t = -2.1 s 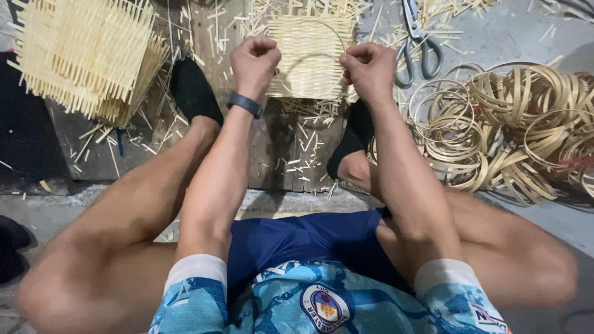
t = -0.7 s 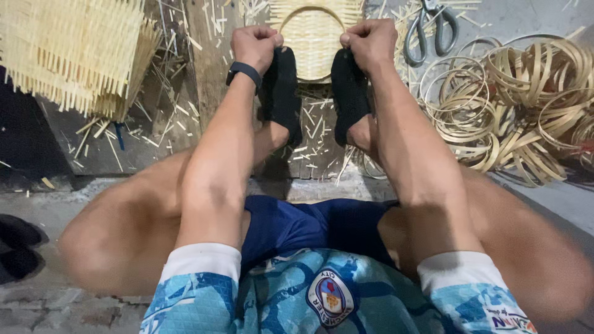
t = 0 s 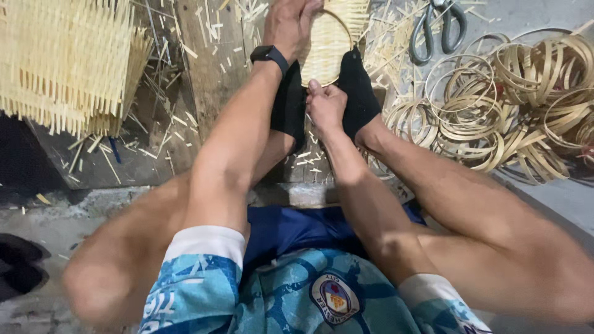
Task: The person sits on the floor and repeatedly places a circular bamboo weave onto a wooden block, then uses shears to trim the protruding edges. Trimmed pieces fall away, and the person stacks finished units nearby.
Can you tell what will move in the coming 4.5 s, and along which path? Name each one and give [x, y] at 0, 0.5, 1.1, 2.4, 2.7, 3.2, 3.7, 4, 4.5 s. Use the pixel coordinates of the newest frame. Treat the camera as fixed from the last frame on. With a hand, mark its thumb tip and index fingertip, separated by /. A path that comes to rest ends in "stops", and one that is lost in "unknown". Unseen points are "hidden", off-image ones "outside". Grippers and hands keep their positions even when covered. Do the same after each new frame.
grey-handled metal shears: [438, 14] [438, 14] [438, 14] [430, 24] [436, 47] [375, 47] [390, 47] [389, 52] [393, 41]
round wooden block with stub base: hidden hidden hidden [301, 61] [325, 47] [319, 46] [325, 54] [327, 62] [325, 48]
woven bamboo mat: [327, 45] [324, 53] [318, 50] [328, 33] [346, 10] [324, 6] [333, 15] [355, 24] [376, 14]
thin bamboo ring: [322, 48] [323, 53] [318, 52] [299, 60] [322, 45] [316, 44] [320, 54] [324, 57] [325, 45]
left hand: [314, 0]/[314, 1] outside/[313, 6] [293, 12]/[285, 23] [318, 74]/[291, 37] [333, 77]/[330, 32] [323, 70]/[315, 30] [311, 74]/[332, 39] [323, 85]/[334, 46] [328, 76]/[317, 23]
right hand: [309, 78]/[308, 91] [345, 18]/[349, 29] outside/[317, 4] [418, 61]/[436, 44] [407, 75]/[418, 72] [376, 67]/[400, 58] [384, 66]/[406, 54] [395, 69]/[403, 56] [385, 58]/[400, 46]

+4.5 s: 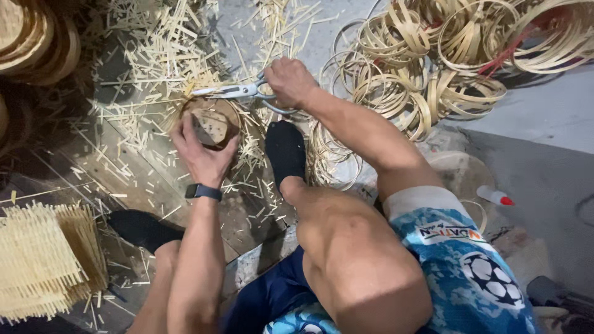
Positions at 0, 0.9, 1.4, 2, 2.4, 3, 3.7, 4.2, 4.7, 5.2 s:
grey-handled metal shears: [251, 90] [260, 94] [254, 103] [257, 99] [253, 99] [287, 60] stops
round wooden block with stub base: [211, 125] [218, 131] [228, 134] [218, 135] [221, 139] [243, 148] [233, 134] [244, 142] [247, 142] [248, 130]
woven bamboo mat: [204, 97] [207, 106] [217, 109] [210, 113] [210, 114] hidden hidden hidden [226, 131] hidden
thin bamboo ring: [210, 123] [217, 130] [224, 132] [217, 134] [219, 137] [235, 131] [233, 134] [235, 137] [226, 131] hidden
left hand: [231, 140]/[190, 115] [232, 147]/[202, 126] [219, 151]/[214, 122] [233, 147]/[197, 124] [231, 156]/[208, 119] [220, 125]/[219, 117] [224, 154]/[230, 149] [222, 145]/[215, 136] [197, 125]/[207, 125] [33, 72]/[69, 71]
right hand: [272, 93]/[276, 77] [283, 100]/[288, 79] [277, 104]/[283, 81] [279, 102]/[286, 80] [281, 99]/[283, 81] [255, 125]/[255, 122] [255, 133]/[260, 135] [241, 148]/[251, 130] [247, 136]/[251, 128] [256, 120]/[254, 119]

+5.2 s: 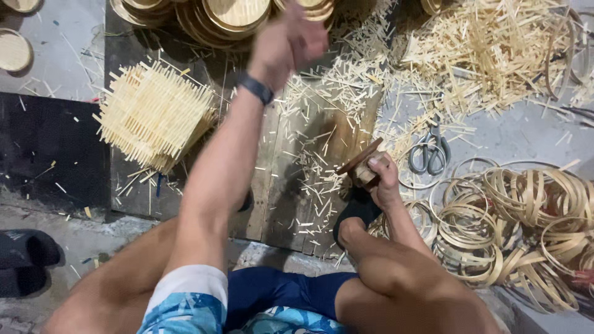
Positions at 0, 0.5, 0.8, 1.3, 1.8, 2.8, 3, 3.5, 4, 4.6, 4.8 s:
round wooden block with stub base: [363, 162] [334, 149] [333, 142] [332, 144] hidden hidden hidden hidden hidden hidden hidden
woven bamboo mat: [150, 113] [150, 113] [149, 106] [198, 92] [334, 143] [339, 145] stops
thin bamboo ring: [415, 167] [415, 167] [415, 167] [415, 167] [415, 167] [415, 167] [420, 171] [378, 204] [342, 152] [338, 166] [335, 171]
left hand: [295, 22]/[308, 37] [315, 135]/[311, 129] [209, 116]/[175, 88] [215, 112]/[217, 107] [311, 154]/[294, 133] [281, 127]/[265, 116] [300, 123]/[289, 113] [356, 115]/[355, 159] [293, 109]/[313, 126] [320, 119]/[318, 138] [325, 124]/[319, 140]
right hand: [373, 161]/[369, 159] [349, 148]/[347, 143] [351, 149]/[348, 144] [374, 146]/[364, 148] [351, 151]/[356, 147] [400, 154]/[400, 154] [405, 156]/[402, 154] [360, 169]/[367, 162] [401, 136]/[387, 143] [381, 131]/[369, 152] [365, 133]/[368, 158]

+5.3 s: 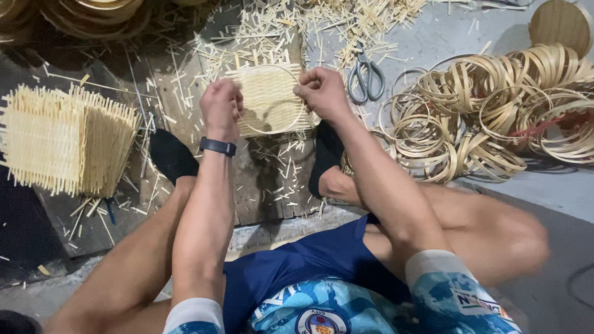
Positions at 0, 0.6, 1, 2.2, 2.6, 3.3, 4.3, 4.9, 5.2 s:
woven bamboo mat: [269, 98] [269, 98] [269, 98] [269, 98] [294, 93] [290, 92] [284, 90] [287, 75] [296, 89]
thin bamboo ring: [269, 99] [269, 104] [270, 100] [274, 103] [285, 100] [281, 101] [280, 98] [280, 89] [275, 95]
left hand: [234, 86]/[235, 88] [241, 99]/[237, 98] [243, 95]/[238, 97] [251, 90]/[247, 85] [282, 72]/[281, 67] [277, 73]/[276, 67] [276, 69]/[269, 77] [277, 79]/[270, 67] [276, 119]/[277, 114]
right hand: [295, 90]/[299, 87] [294, 94]/[296, 91] [295, 93]/[298, 90] [297, 93]/[304, 94] [278, 121]/[276, 132] [276, 122]/[275, 132] [295, 88]/[297, 90] [317, 54]/[321, 56] [374, 72]/[381, 67]

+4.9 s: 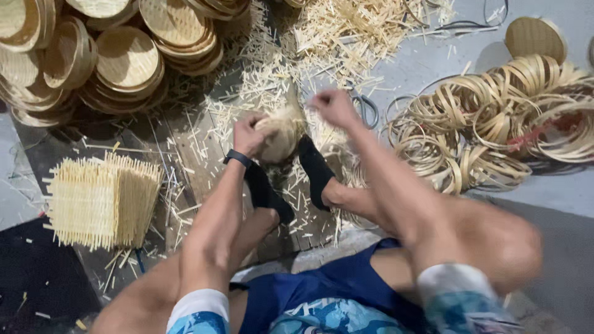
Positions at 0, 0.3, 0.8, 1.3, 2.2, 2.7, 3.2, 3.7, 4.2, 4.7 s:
grey-handled metal shears: [366, 108] [366, 108] [348, 113] [343, 152] [316, 138] [315, 138] [313, 141] [317, 139] [315, 137] [311, 138]
round wooden block with stub base: [277, 144] [272, 145] [270, 156] [280, 149] [282, 154] [284, 156] [280, 157] stops
woven bamboo mat: [280, 132] [287, 140] [282, 143] [287, 133] [269, 139] [269, 142] [264, 142] [268, 140] stops
thin bamboo ring: [278, 139] [274, 146] [268, 156] [278, 150] [277, 154] [278, 157] stops
left hand: [275, 129]/[268, 119] [278, 167]/[279, 163] [285, 162]/[270, 139] [292, 166]/[276, 141] [287, 166]/[271, 143] [285, 169]/[276, 142] [293, 168]/[278, 145] [294, 171]/[271, 147] [285, 171]/[268, 149] [288, 174]/[284, 151]
right hand: [309, 103]/[314, 103] [367, 111]/[373, 104] [351, 134]/[363, 118] [344, 166]/[358, 156] [333, 145]/[342, 132] [334, 144]/[338, 133] stops

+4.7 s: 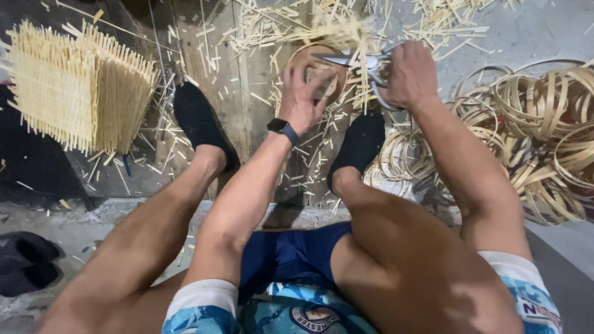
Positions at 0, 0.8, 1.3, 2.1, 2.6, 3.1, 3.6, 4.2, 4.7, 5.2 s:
grey-handled metal shears: [368, 62] [421, 54] [454, 37] stops
round wooden block with stub base: [318, 78] [316, 78] [325, 97] [325, 82] [331, 84] [345, 84] [375, 75] [327, 72] [323, 51] [323, 51]
woven bamboo mat: [320, 49] hidden hidden hidden hidden hidden outside hidden hidden hidden
thin bamboo ring: [316, 76] [316, 75] [327, 86] [326, 83] [330, 78] [338, 75] outside hidden hidden hidden
woven bamboo mat: hidden hidden hidden [68, 75] [68, 75] [68, 75] [68, 75] [68, 75] [66, 63] [61, 62]
left hand: [324, 100]/[332, 70] [318, 83]/[316, 57] [329, 62]/[328, 56] [305, 97]/[309, 92] [308, 85]/[308, 77] [320, 61]/[320, 65] outside [308, 60]/[309, 53] [119, 78]/[70, 68] [65, 68]/[59, 61]
right hand: [385, 80]/[402, 64] [416, 67]/[435, 60] [354, 86]/[355, 80] [348, 89]/[348, 92] [357, 83]/[357, 89] [338, 90]/[356, 74] [393, 77]/[387, 67] [352, 69]/[342, 63] [348, 82]/[344, 88] [350, 83]/[344, 88]

